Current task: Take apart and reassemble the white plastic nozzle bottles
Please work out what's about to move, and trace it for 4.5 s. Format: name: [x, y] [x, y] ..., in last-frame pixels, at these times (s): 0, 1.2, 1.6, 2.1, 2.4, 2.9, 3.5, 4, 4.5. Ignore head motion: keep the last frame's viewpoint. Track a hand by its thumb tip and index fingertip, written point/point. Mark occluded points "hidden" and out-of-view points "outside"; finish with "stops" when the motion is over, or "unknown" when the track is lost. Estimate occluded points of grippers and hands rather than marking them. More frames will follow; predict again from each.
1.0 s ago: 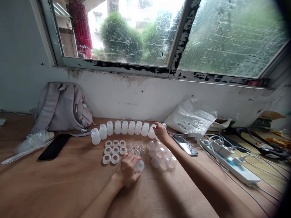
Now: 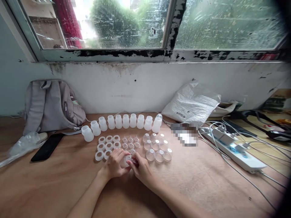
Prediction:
white plastic bottle: [157, 125] [157, 125] [157, 125] [157, 125] [157, 125] [157, 125] [151, 129] [136, 165] [131, 179]
white screw ring: [126, 161] [117, 154] stops
clear silicone nozzle: [129, 159] [139, 152] stops
white screw ring: [159, 119] [159, 119] [159, 119] [159, 119] [159, 119] [159, 119] [157, 125] [143, 159] [143, 168]
clear silicone nozzle: [160, 116] [160, 116] [160, 116] [160, 116] [160, 116] [160, 117] [160, 124] hidden hidden
clear plastic cap: [160, 116] [160, 116] [160, 116] [160, 116] [160, 116] [160, 116] [160, 124] [146, 156] [148, 163]
left hand: [129, 164]/[131, 156] [121, 156]/[121, 146] [121, 157]/[122, 146] [122, 156]/[122, 145] [122, 155]/[122, 144] [124, 156]/[125, 146] [127, 159]/[128, 151] [136, 173]/[138, 156] [132, 181]/[144, 177]
right hand: [129, 162]/[132, 164] [140, 154]/[138, 150] [142, 154]/[139, 147] [140, 153]/[139, 144] [136, 152]/[137, 143] [154, 123]/[155, 117] [152, 129]/[158, 122] [141, 151]/[145, 158] [147, 154]/[152, 165]

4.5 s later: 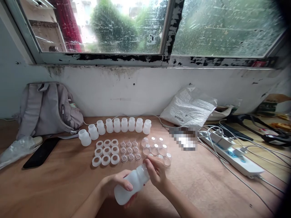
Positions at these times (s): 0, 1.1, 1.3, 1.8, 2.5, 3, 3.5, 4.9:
white plastic bottle: [129, 187] [133, 177] [135, 177] [129, 172] [127, 165] [129, 161] [135, 173] [128, 181]
white screw ring: [142, 174] [143, 164] [144, 165] [137, 161] [130, 153] [131, 155] [143, 164] [140, 162]
clear silicone nozzle: hidden hidden hidden [139, 157] [131, 149] [133, 152] [145, 162] [143, 159]
clear plastic cap: [147, 170] [147, 160] [148, 160] [159, 143] [170, 143] [167, 141] stops
left hand: [131, 190]/[143, 185] [137, 182]/[141, 175] [141, 184]/[143, 174] [135, 178]/[136, 167] [132, 167]/[130, 160] [132, 169]/[130, 158] [140, 184]/[140, 175] [131, 183]/[141, 181]
right hand: [146, 160]/[151, 171] [146, 149]/[152, 162] [147, 149]/[151, 162] [158, 140]/[159, 149] [167, 141]/[170, 139] [134, 154]/[137, 151] [136, 158]/[142, 165] [144, 155]/[145, 159]

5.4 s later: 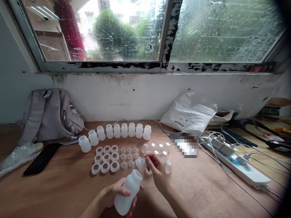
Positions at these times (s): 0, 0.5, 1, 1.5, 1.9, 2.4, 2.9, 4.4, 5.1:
white plastic bottle: [128, 193] [118, 163] [126, 168] [137, 151] [163, 133] [155, 136] [152, 137] [155, 136] [155, 136]
white screw ring: [140, 163] [126, 187] [127, 188] [127, 185] [125, 184] [126, 181] [122, 175] [124, 172] [118, 166]
clear silicone nozzle: [143, 160] [127, 183] [127, 186] [127, 183] [125, 181] [126, 178] [124, 173] [127, 170] [128, 169]
left hand: [130, 194]/[143, 187] [115, 162]/[124, 160] [128, 174]/[123, 157] [134, 187]/[135, 178] [129, 179]/[128, 179] [127, 189]/[127, 174] [125, 179]/[123, 171] [127, 176]/[129, 165] [120, 169]/[120, 159]
right hand: [147, 158]/[145, 158] [129, 184]/[128, 186] [137, 174]/[138, 162] [144, 165]/[145, 170] [164, 139]/[166, 141] [156, 132]/[157, 131] [148, 135]/[148, 133] [128, 172]/[126, 173] [129, 171]/[133, 177]

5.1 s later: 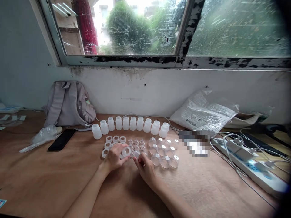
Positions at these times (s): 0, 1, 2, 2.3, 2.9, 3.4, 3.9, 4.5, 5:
white screw ring: [122, 153] [122, 153] [122, 153] [122, 153] [121, 154] [133, 156] [133, 154] [134, 155] [134, 156]
white screw ring: [126, 152] [99, 144] stops
clear silicone nozzle: [135, 157] hidden [135, 166] [131, 162] [134, 162] [138, 156] [136, 155] [137, 156] [135, 158]
left hand: [128, 156]/[128, 147] [101, 145]/[101, 140] [112, 146]/[118, 143] [115, 148]/[119, 145] [125, 156]/[123, 156] [132, 153]/[134, 156] [131, 151]/[132, 149] [131, 150]/[133, 149] [132, 151]/[135, 151]
right hand: [136, 159]/[139, 164] [128, 185]/[133, 184] [135, 164]/[135, 165] [132, 162]/[132, 163] [135, 161]/[135, 158] [142, 160]/[138, 154] [139, 160]/[136, 156] [139, 158]/[136, 157] [138, 158]/[136, 159]

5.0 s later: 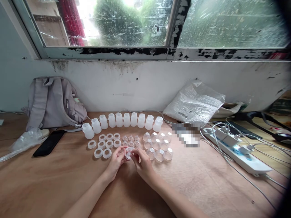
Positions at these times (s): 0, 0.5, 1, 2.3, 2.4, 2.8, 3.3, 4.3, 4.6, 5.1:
left hand: [126, 149]/[129, 148] [130, 154]/[132, 150] [129, 154]/[131, 154] [128, 157]/[130, 151] [128, 157]/[130, 151] [128, 157]/[130, 152] [128, 158]/[130, 152] [127, 157]/[131, 152] [128, 156]/[132, 149] [130, 161]/[134, 152]
right hand: [133, 155]/[131, 156] [132, 153]/[132, 151] [131, 153]/[131, 155] [131, 157]/[128, 151] [131, 157]/[128, 151] [131, 156]/[128, 151] [131, 157]/[129, 153] [131, 156]/[126, 153] [132, 155]/[128, 154] [134, 157]/[133, 159]

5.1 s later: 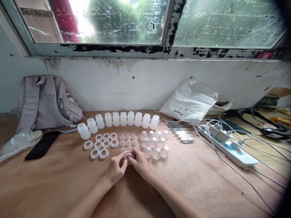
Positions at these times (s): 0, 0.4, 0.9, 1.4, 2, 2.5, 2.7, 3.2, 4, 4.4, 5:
white plastic bottle: [84, 131] [84, 131] [84, 131] [84, 131] [84, 131] [84, 131] [84, 131] [83, 131] [119, 151] stops
white screw ring: [129, 156] [129, 156] [131, 157] [124, 153] [121, 154] [120, 155] [122, 153] [123, 150] [132, 146] [130, 148] [130, 151]
clear silicone nozzle: [129, 158] [129, 158] [131, 158] [126, 153] [124, 154] [124, 155] [126, 154] [127, 150] [136, 145] [135, 147] [134, 150]
left hand: [127, 160]/[131, 151] [127, 160]/[131, 150] [125, 158]/[131, 149] [123, 151]/[126, 148] [121, 147]/[123, 154] [122, 153]/[124, 151] [124, 155]/[126, 149] [86, 134]/[73, 129] [117, 157]/[119, 145] stops
right hand: [131, 157]/[131, 159] [131, 157]/[132, 159] [131, 155]/[130, 157] [131, 151]/[126, 152] [129, 155]/[132, 161] [128, 155]/[129, 160] [129, 153]/[129, 157] [130, 150]/[131, 154] [139, 145]/[138, 143] [138, 148]/[137, 146] [136, 146]/[140, 154]

